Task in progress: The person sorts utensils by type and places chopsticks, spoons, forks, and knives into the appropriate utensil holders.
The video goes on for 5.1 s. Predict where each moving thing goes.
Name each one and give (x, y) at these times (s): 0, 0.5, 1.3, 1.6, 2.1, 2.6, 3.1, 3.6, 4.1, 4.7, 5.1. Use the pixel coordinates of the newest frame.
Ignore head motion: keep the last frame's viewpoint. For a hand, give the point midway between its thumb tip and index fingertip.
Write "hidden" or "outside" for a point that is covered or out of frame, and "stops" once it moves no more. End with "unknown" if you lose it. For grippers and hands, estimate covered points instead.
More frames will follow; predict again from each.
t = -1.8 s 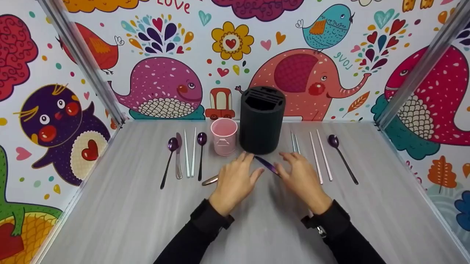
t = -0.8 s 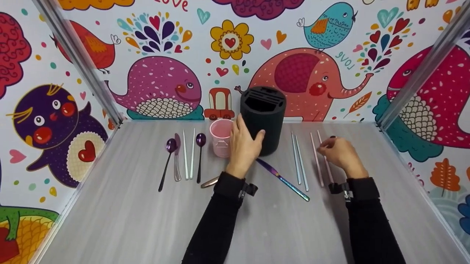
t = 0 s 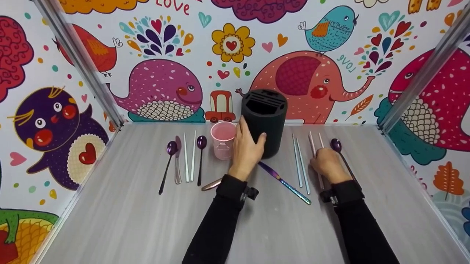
pink chopstick: (316, 160) (323, 131) (318, 85) (292, 89) (279, 105) stops
right hand: (315, 164) (318, 138) (308, 90) (288, 93) (278, 106) (273, 115) (287, 123) (319, 133) (330, 151) (325, 163) (326, 164)

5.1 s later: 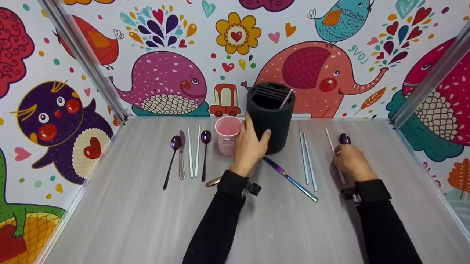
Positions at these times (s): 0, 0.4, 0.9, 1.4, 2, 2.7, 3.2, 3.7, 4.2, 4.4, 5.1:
pink chopstick: (335, 155) (334, 154) (331, 149) (330, 133) (350, 96) (308, 87) (294, 97) (290, 98) stops
right hand: (334, 160) (331, 162) (328, 155) (328, 135) (334, 103) (301, 92) (293, 101) (285, 108) (290, 112) (298, 123) (349, 148)

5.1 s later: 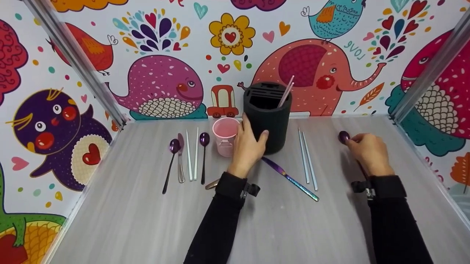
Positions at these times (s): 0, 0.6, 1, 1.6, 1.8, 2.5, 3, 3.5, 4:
purple spoon: (347, 142) (353, 154) (344, 153) (334, 146) (329, 139) (318, 123) (301, 102) (266, 84) (252, 91)
right hand: (348, 146) (354, 158) (345, 157) (331, 148) (326, 141) (316, 125) (299, 108) (265, 89) (249, 100)

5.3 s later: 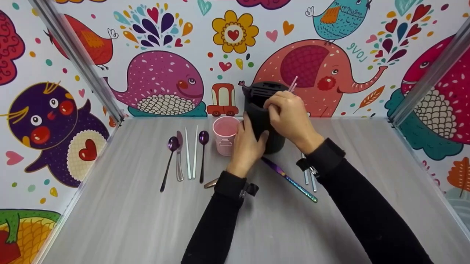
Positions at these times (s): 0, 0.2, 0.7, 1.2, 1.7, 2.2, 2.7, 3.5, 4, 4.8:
iridescent table knife: (289, 180) (289, 180) (289, 180) (289, 179) (289, 179) (290, 177) (287, 171) (271, 141) (258, 111) (232, 123)
left hand: (255, 125) (255, 125) (255, 125) (255, 125) (255, 125) (255, 125) (250, 120) (223, 123) (223, 130) (223, 137)
right hand: (267, 109) (278, 118) (292, 155) (289, 185) (292, 188) (295, 186) (290, 180) (268, 155) (251, 123) (231, 131)

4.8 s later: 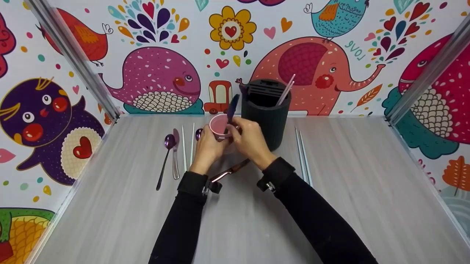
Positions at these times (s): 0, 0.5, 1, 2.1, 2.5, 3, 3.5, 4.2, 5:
iridescent table knife: (229, 121) (224, 128) (220, 129) (226, 117) stops
light blue chopstick: (305, 159) (305, 159) (305, 159) (305, 159) (305, 159) (305, 159) (305, 159) (310, 155) (317, 118)
left hand: (220, 135) (219, 135) (220, 134) (219, 122) (237, 114) (251, 116) stops
right hand: (227, 129) (225, 139) (227, 137) (275, 137) (296, 128) (305, 135) (304, 154) (306, 158) (312, 127)

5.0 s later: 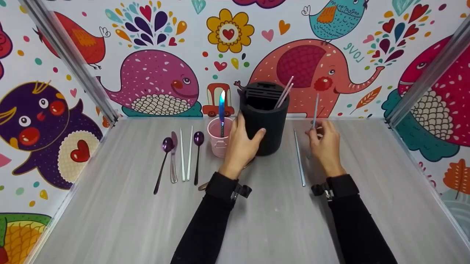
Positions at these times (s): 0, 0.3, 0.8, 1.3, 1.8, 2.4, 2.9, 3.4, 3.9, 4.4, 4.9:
light blue chopstick: (314, 122) (326, 115) (336, 94) (301, 78) (287, 93) (283, 100) stops
right hand: (311, 130) (323, 118) (329, 97) (298, 82) (285, 98) (280, 109) (295, 120) (301, 139) (299, 156) (302, 156) (298, 149)

